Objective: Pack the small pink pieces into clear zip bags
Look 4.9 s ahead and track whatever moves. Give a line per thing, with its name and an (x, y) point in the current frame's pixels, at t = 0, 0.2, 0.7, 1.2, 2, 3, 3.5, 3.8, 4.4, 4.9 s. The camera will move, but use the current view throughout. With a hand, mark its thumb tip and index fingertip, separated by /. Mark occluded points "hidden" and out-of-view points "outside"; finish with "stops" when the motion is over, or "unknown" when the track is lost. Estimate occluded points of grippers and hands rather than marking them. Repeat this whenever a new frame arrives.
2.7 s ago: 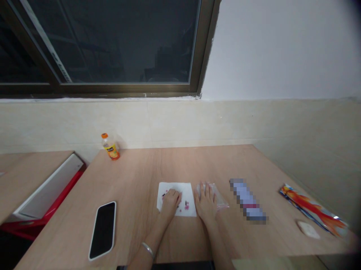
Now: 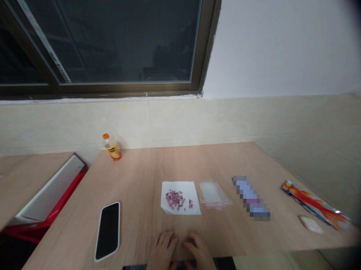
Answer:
small clear zip bag: hidden hidden hidden hidden (195, 207) (182, 215) (174, 205) (175, 206) (175, 205) (172, 203)
left hand: (173, 262)/(178, 241) (176, 261)/(180, 243) (176, 247)/(181, 249) (177, 247)/(185, 247) (185, 232)/(181, 203) (186, 223)/(188, 204) (177, 211)/(173, 193) (178, 212)/(176, 194) (180, 212)/(177, 194) (175, 210)/(172, 192)
right hand: (192, 263)/(181, 246) (191, 264)/(179, 244) (185, 247)/(177, 250) (199, 222)/(195, 219) (201, 204)/(206, 208) (188, 218)/(184, 210) (194, 207)/(192, 207) (192, 206)/(191, 207) (188, 199)/(185, 194) (186, 209)/(183, 210)

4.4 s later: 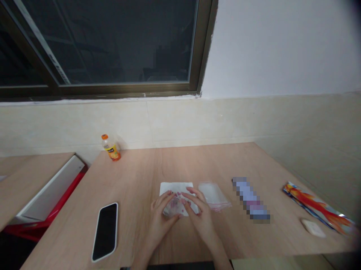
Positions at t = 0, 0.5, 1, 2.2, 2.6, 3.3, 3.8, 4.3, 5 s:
right hand: (185, 200)/(182, 195) (183, 210)/(181, 211) (188, 198)/(188, 200) (190, 208)/(189, 207) (187, 202)/(185, 199) (189, 206)/(190, 206) (191, 202)/(191, 203) (181, 202)/(178, 197) (191, 203)/(188, 199)

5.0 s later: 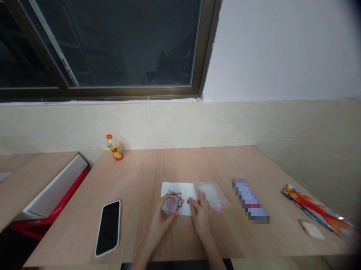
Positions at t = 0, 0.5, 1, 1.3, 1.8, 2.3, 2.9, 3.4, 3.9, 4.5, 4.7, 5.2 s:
small clear zip bag: (170, 205) (173, 205) (172, 205) (172, 205) (174, 205) (173, 205) (172, 205) (172, 205) (169, 205) (179, 209) (179, 211) (182, 210)
left hand: (175, 211)/(171, 195) (176, 214)/(173, 196) (176, 214)/(173, 196) (177, 214)/(174, 196) (177, 214)/(174, 196) (177, 213)/(174, 196) (176, 213)/(173, 196) (176, 213)/(172, 197) (177, 207)/(169, 202) (175, 204)/(175, 204) (173, 202)/(174, 203) (174, 201)/(176, 206)
right hand: (192, 203)/(189, 199) (192, 198)/(191, 195) (191, 197)/(188, 193) (193, 203)/(188, 197) (195, 197)/(195, 197) (190, 199)/(188, 194) (188, 205)/(185, 201) (187, 201)/(184, 196) (175, 218)/(176, 199) (185, 203)/(182, 202) (188, 201)/(185, 200) (190, 199)/(187, 202)

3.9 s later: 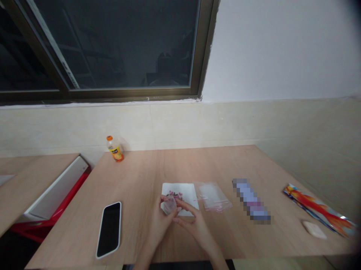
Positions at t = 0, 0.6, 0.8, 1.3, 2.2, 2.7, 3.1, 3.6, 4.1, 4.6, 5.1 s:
small clear zip bag: (169, 205) (179, 209) (180, 211) (182, 210) (180, 211) (179, 211) (174, 205) (160, 174) (150, 166) stops
left hand: (178, 207)/(170, 203) (175, 205)/(175, 205) (173, 203)/(174, 204) (175, 202)/(177, 206) (180, 203)/(180, 207) (179, 202)/(180, 206) (172, 196)/(177, 197) (157, 180)/(157, 177) (148, 170)/(148, 165) (146, 170)/(146, 167) (171, 194)/(173, 189)
right hand: (176, 219)/(176, 199) (185, 204)/(182, 202) (188, 201)/(185, 201) (190, 200)/(187, 202) (183, 202)/(180, 205) (182, 201)/(179, 203) (182, 194)/(175, 196) (165, 168)/(164, 169) (153, 177)/(151, 172) (155, 178)/(153, 168) (205, 200)/(199, 189)

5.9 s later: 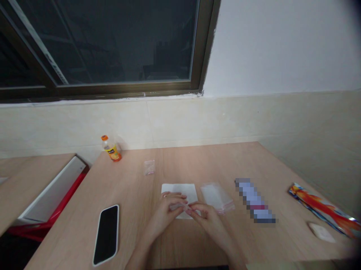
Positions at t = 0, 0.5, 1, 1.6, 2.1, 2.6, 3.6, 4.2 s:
small clear zip bag: (180, 208) (178, 205) (173, 212) (172, 214) (167, 209) (165, 206) (168, 204) (169, 203)
left hand: (185, 207)/(188, 201) (179, 203)/(179, 205) (179, 213)/(182, 207) (175, 224)/(177, 199) (171, 216)/(170, 198) (170, 213)/(165, 197) (174, 212)/(170, 192) (175, 212)/(169, 187)
right hand: (188, 209)/(185, 211) (187, 204)/(184, 205) (181, 209)/(177, 203) (178, 216)/(174, 208) (184, 204)/(182, 200) (181, 214)/(177, 212) (184, 198)/(183, 198) (178, 199)/(174, 198)

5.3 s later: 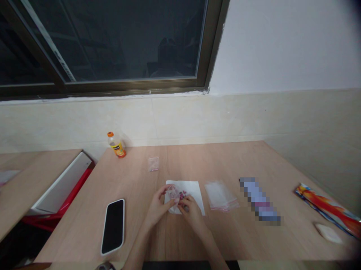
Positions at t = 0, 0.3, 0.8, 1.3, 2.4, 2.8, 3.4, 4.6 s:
small clear zip bag: (172, 196) (172, 197) (174, 197) (173, 196) (175, 201) (174, 203) stops
left hand: (176, 199)/(173, 187) (178, 202)/(175, 188) (181, 205)/(177, 188) (178, 202)/(175, 186) (181, 210)/(178, 192) (179, 211)/(176, 193) (176, 213)/(173, 193) (176, 209)/(174, 193)
right hand: (179, 204)/(177, 205) (188, 191)/(186, 190) (186, 191)/(183, 188) (183, 206)/(181, 207) (188, 195)/(185, 193) (187, 198)/(185, 193) (177, 208)/(172, 204) (185, 197)/(183, 196)

